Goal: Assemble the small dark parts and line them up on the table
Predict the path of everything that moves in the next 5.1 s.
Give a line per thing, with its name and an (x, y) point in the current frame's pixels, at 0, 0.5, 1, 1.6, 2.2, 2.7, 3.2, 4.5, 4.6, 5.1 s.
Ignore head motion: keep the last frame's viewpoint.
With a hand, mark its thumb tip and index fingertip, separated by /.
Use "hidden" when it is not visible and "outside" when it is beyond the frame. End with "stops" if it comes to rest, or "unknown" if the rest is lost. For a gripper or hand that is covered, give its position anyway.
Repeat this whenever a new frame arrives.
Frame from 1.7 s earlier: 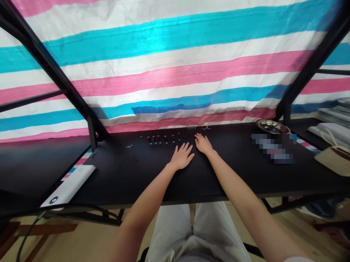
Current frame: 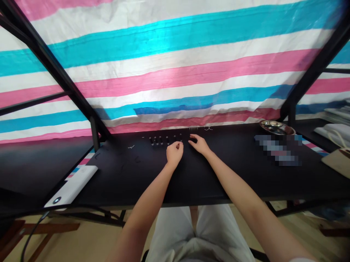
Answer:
small dark tube with silvery cap: (181, 138) (180, 138) (186, 139) (187, 139) (189, 146) (189, 143) (200, 137) (208, 130) stops
left hand: (181, 144)/(183, 145) (179, 143)/(182, 144) (184, 140)/(183, 139) (184, 140)/(183, 139) (184, 141)/(183, 140) (190, 146)/(189, 144) (190, 148)/(192, 146) (192, 152)/(194, 153) (191, 151)/(193, 152) (179, 145)/(173, 132)
right hand: (190, 141)/(190, 134) (181, 140)/(181, 138) (192, 142)/(187, 139) (193, 137)/(193, 139) (194, 151)/(194, 151) (191, 148)/(190, 147) (199, 138)/(200, 139) (208, 136)/(209, 134) (207, 138)/(209, 135) (202, 143)/(203, 142)

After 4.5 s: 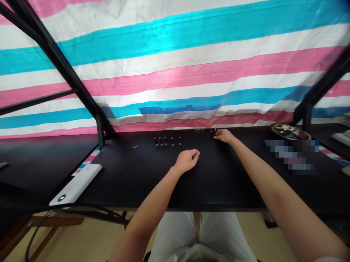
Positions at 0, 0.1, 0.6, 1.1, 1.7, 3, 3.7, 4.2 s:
small dark tube with silvery cap: (180, 140) (180, 140) (180, 140) (192, 143) (197, 147) stops
left hand: (198, 154)/(200, 156) (198, 154)/(199, 155) (185, 146)/(179, 133) (188, 144)/(187, 142) (195, 147)/(192, 144) (194, 147)/(192, 145) (193, 147)/(193, 150) (191, 144)/(192, 152)
right hand: (214, 138)/(215, 136) (214, 140)/(216, 137) (209, 145)/(210, 144) (200, 147)/(200, 139) (201, 145)/(200, 145) stops

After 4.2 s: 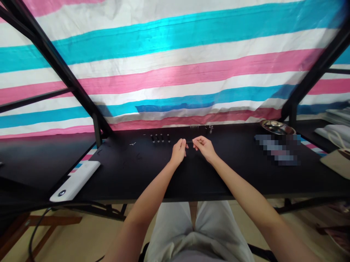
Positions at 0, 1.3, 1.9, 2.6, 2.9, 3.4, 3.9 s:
small dark tube with silvery cap: (189, 141) (189, 141) (196, 137) (190, 147) (199, 142) (210, 141) (212, 131)
left hand: (185, 140)/(187, 148) (184, 137)/(184, 145) (189, 143)/(187, 142) (189, 145)/(190, 145) (184, 144)/(184, 144) (178, 148)/(179, 149) (177, 147)/(178, 149)
right hand: (194, 141)/(194, 142) (194, 141)/(194, 140) (198, 141)/(197, 140) (190, 151)/(189, 151) (197, 143)/(197, 142) (208, 141)/(209, 143) (212, 133)/(213, 136)

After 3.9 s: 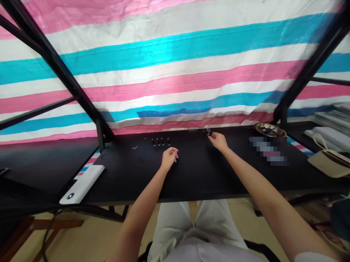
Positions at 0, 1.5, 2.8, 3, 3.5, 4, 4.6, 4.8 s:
small dark tube with silvery cap: (169, 141) (169, 141) (171, 143) (181, 141) (187, 144) (186, 145) (187, 147) (188, 151)
left hand: (177, 150)/(178, 152) (179, 153)/(180, 155) (172, 140)/(170, 141) (178, 141)/(176, 141) (183, 144)/(181, 143) (184, 144)/(182, 144) (187, 148)/(186, 147) (189, 149)/(188, 151)
right hand: (209, 137)/(210, 139) (207, 138)/(208, 138) (191, 147)/(189, 148) (190, 145)/(189, 139) (191, 143)/(191, 143) (189, 147)/(189, 145) (190, 150)/(189, 149) (187, 154)/(188, 154)

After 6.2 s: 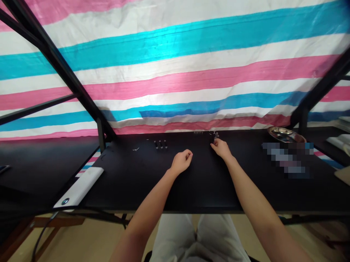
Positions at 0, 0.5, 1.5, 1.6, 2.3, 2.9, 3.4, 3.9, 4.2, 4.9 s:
small dark tube with silvery cap: (166, 144) (166, 144) (165, 144) (166, 144) (192, 146) (192, 147) (196, 144) (194, 148) stops
left hand: (191, 155)/(193, 156) (192, 156)/(193, 157) (170, 148)/(166, 139) (168, 147)/(167, 141) (188, 148)/(186, 147) (188, 147)/(186, 147) (184, 145)/(181, 145) (192, 151)/(189, 150) (191, 150)/(187, 149) (191, 151)/(187, 145)
right hand: (212, 145)/(213, 146) (215, 145)/(216, 146) (200, 154)/(203, 158) (197, 155)/(200, 159) (197, 147)/(197, 147) (198, 147)/(198, 147) (204, 144)/(203, 144) (197, 148)/(196, 148) (196, 150)/(195, 150) (195, 152)/(194, 152)

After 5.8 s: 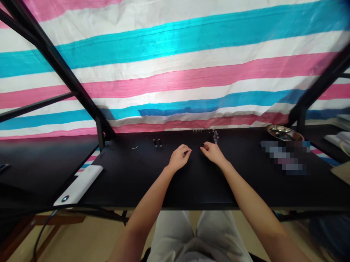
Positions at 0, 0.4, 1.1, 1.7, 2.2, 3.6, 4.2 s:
small dark tube with silvery cap: (204, 146) (214, 144) (214, 144) stops
small dark tube with silvery cap: (160, 142) (160, 142) (160, 142) (160, 142) (161, 141) (192, 145) (192, 145)
left hand: (190, 152)/(192, 152) (190, 153)/(193, 154) (190, 153)/(192, 154) (188, 152)/(190, 152) (165, 143)/(162, 137) (189, 147)/(186, 145) (189, 146)/(186, 145)
right hand: (201, 148)/(202, 150) (211, 146)/(212, 147) (211, 147)/(212, 147) (214, 147)/(216, 147) (216, 151)/(219, 151) (197, 145)/(197, 145) (198, 144)/(197, 145)

